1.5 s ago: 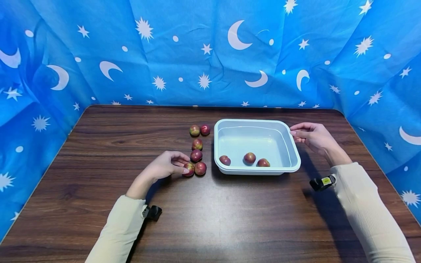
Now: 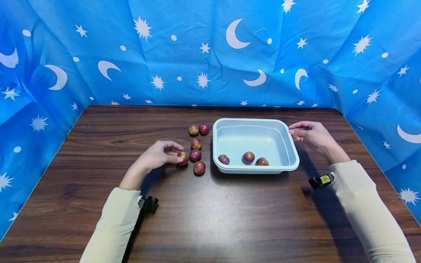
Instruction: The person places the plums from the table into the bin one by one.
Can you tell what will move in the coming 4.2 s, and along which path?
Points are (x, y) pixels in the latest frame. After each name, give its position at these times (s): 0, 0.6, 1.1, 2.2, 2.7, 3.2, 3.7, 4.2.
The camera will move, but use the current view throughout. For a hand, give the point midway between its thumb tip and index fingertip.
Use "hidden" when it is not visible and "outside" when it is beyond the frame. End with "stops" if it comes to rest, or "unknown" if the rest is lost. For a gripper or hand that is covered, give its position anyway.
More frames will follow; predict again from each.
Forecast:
red-yellow plum: (183, 158) (179, 150) (182, 139) (185, 128) (190, 123) (200, 118) (213, 120) (223, 129)
left hand: (179, 155) (176, 146) (178, 136) (181, 124) (187, 118) (197, 115) (210, 117) (221, 125)

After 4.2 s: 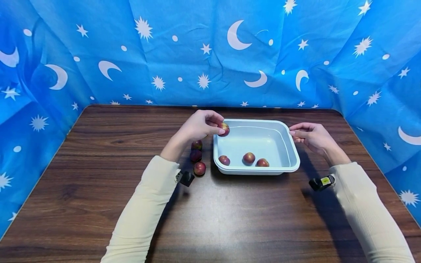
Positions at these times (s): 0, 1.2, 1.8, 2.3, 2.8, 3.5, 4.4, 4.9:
red-yellow plum: (224, 129) (270, 139) stops
left hand: (221, 126) (213, 125) (204, 129) (198, 133) (196, 143) (196, 156) (195, 164) (197, 166)

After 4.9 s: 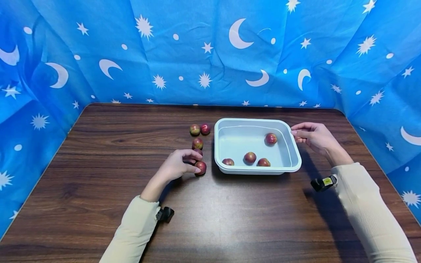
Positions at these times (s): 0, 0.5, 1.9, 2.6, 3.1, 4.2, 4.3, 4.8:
red plum: (201, 168) (201, 170) (201, 172) (194, 160) (187, 149) (192, 131) (192, 130) (198, 122)
left hand: (198, 165) (199, 167) (199, 171) (193, 159) (185, 148) (189, 129) (190, 127) (197, 120)

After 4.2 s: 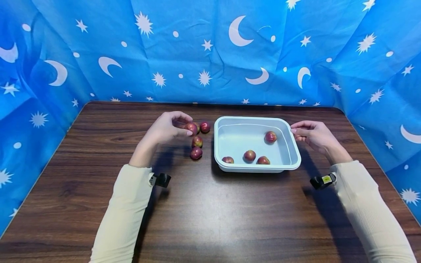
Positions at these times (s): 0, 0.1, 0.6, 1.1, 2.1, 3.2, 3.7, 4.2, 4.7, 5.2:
red plum: (191, 129) (192, 128) (198, 120) (208, 117) (229, 129) (224, 144) stops
left hand: (189, 127) (190, 125) (197, 118) (208, 115) (228, 126) (214, 124) (206, 129) (198, 137) (195, 146) (193, 150)

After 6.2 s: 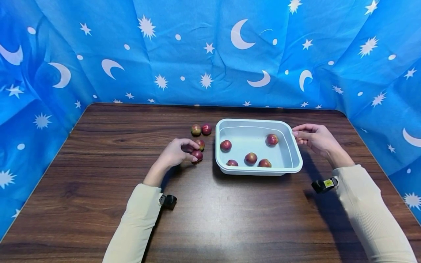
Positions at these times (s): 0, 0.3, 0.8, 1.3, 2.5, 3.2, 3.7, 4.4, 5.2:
dark red plum: (197, 156) (195, 158) (194, 159) (193, 159) (186, 149) (185, 141) (187, 135) (191, 126) (201, 116)
left hand: (195, 155) (194, 156) (193, 157) (192, 157) (184, 148) (183, 140) (185, 134) (189, 123) (200, 114)

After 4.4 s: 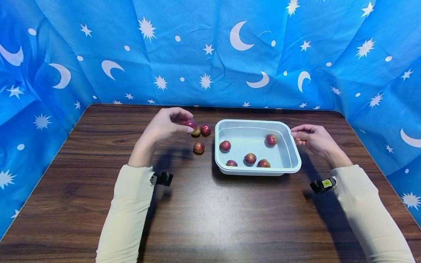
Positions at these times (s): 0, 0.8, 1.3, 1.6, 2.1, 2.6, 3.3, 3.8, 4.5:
dark red plum: (190, 126) (200, 116) (212, 116) (222, 119) (232, 125) (240, 160) stops
left hand: (189, 123) (200, 114) (212, 113) (221, 116) (233, 121) (231, 121) (219, 121) (209, 128) (200, 138)

